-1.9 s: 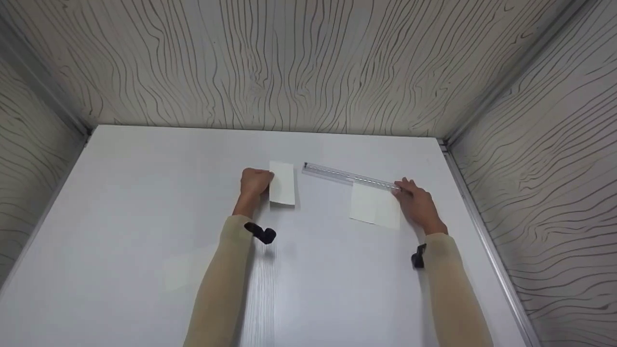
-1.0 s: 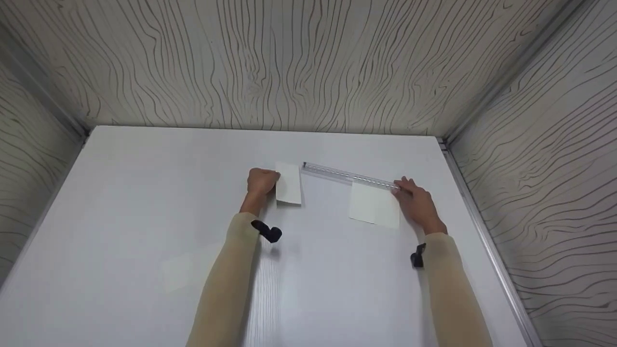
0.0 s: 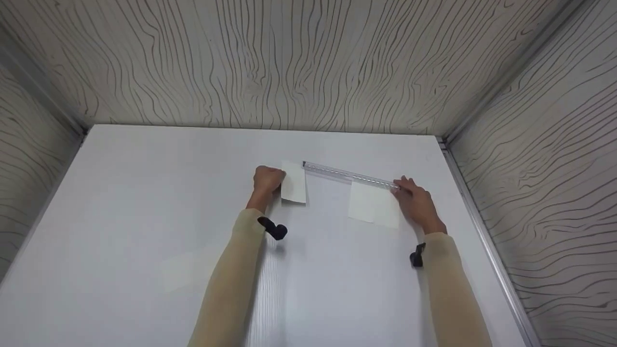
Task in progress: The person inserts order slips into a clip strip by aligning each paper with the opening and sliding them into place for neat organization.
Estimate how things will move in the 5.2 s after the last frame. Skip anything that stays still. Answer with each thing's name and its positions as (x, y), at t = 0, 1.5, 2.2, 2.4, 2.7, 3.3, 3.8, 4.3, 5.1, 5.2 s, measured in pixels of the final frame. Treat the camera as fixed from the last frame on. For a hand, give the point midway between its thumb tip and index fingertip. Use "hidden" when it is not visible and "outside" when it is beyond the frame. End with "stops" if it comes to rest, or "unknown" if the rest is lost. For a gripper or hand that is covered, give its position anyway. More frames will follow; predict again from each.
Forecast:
white paper order slip: (293, 182) (299, 182) (302, 184) (305, 185) (307, 186) (310, 185) (313, 186) (315, 187) stops
left hand: (288, 184) (293, 180) (297, 182) (298, 183) (301, 183) (304, 185) (305, 185) (308, 185) stops

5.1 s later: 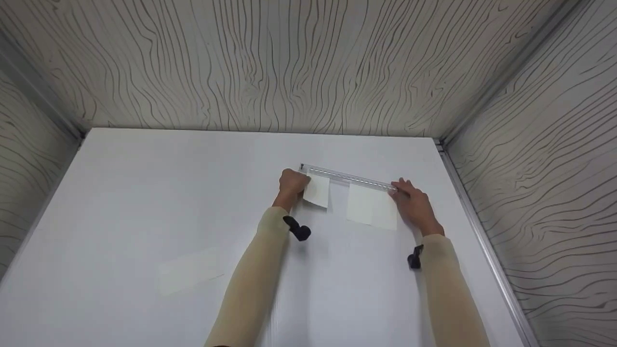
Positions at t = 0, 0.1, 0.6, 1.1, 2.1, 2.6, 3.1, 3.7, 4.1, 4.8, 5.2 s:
white paper order slip: (317, 190) (317, 189) (320, 190) (324, 191) (329, 192) (330, 192) (334, 193) (338, 195) stops
left hand: (309, 188) (310, 188) (312, 189) (316, 188) (321, 190) (323, 188) (326, 190) (331, 192) stops

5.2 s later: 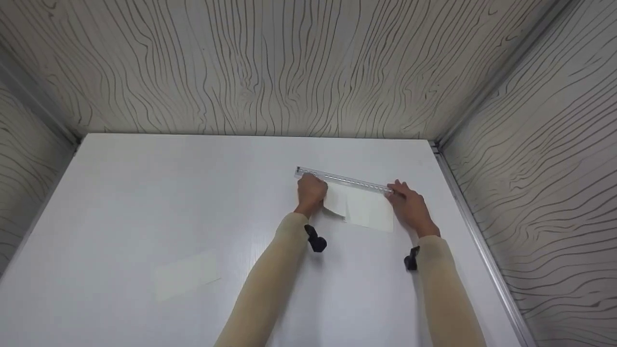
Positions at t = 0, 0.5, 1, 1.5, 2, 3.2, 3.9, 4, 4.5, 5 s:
left hand: (328, 194) (328, 193) (318, 192) (305, 188) (269, 193) (222, 234) (218, 259) (218, 261) (218, 271) (217, 272)

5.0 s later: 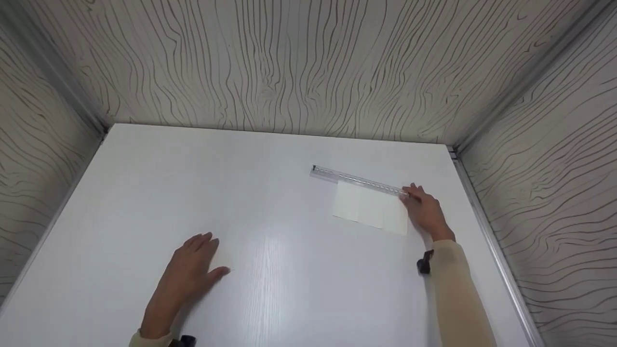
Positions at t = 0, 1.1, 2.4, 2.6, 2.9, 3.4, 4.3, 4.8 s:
white paper order slip: (196, 268) (196, 267) (197, 264) (196, 264) (198, 263) (204, 258) (223, 259) (230, 250)
left hand: (231, 263) (230, 262) (226, 259) (226, 261) (226, 262) (227, 257) (235, 251) (237, 241)

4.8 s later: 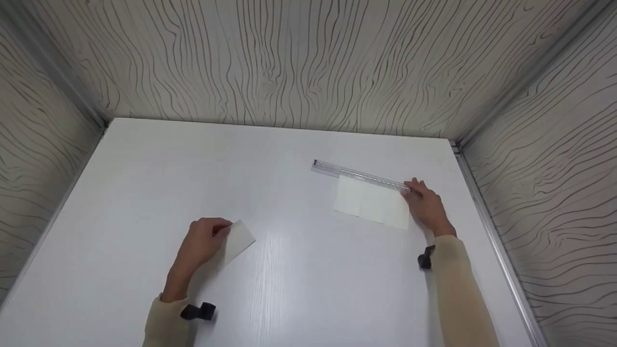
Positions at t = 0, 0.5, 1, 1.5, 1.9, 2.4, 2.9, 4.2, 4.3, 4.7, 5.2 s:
white paper order slip: (231, 245) (233, 240) (243, 233) (250, 224) (256, 220) (264, 209) (274, 201) (289, 190) (291, 189) (294, 185) (299, 180)
left hand: (239, 235) (240, 227) (249, 220) (254, 214) (259, 210) (267, 200) (273, 193) (287, 185) (288, 185) (291, 182) (294, 179)

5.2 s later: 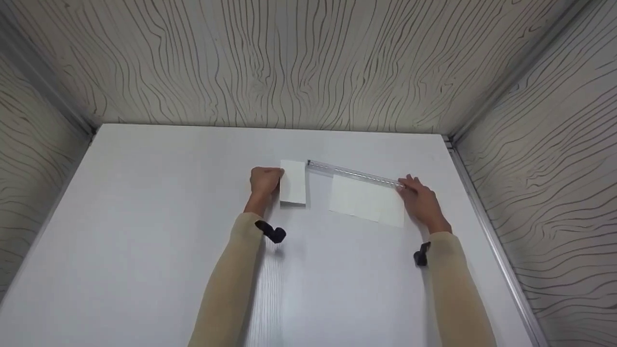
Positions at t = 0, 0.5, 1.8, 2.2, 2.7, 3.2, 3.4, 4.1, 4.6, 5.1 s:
white paper order slip: (293, 181) (293, 180) (296, 180) (298, 180) (303, 181) (307, 185) (308, 184) (311, 186) stops
left hand: (288, 180) (286, 180) (287, 178) (289, 178) (294, 178) (300, 179) (301, 179) (304, 179) stops

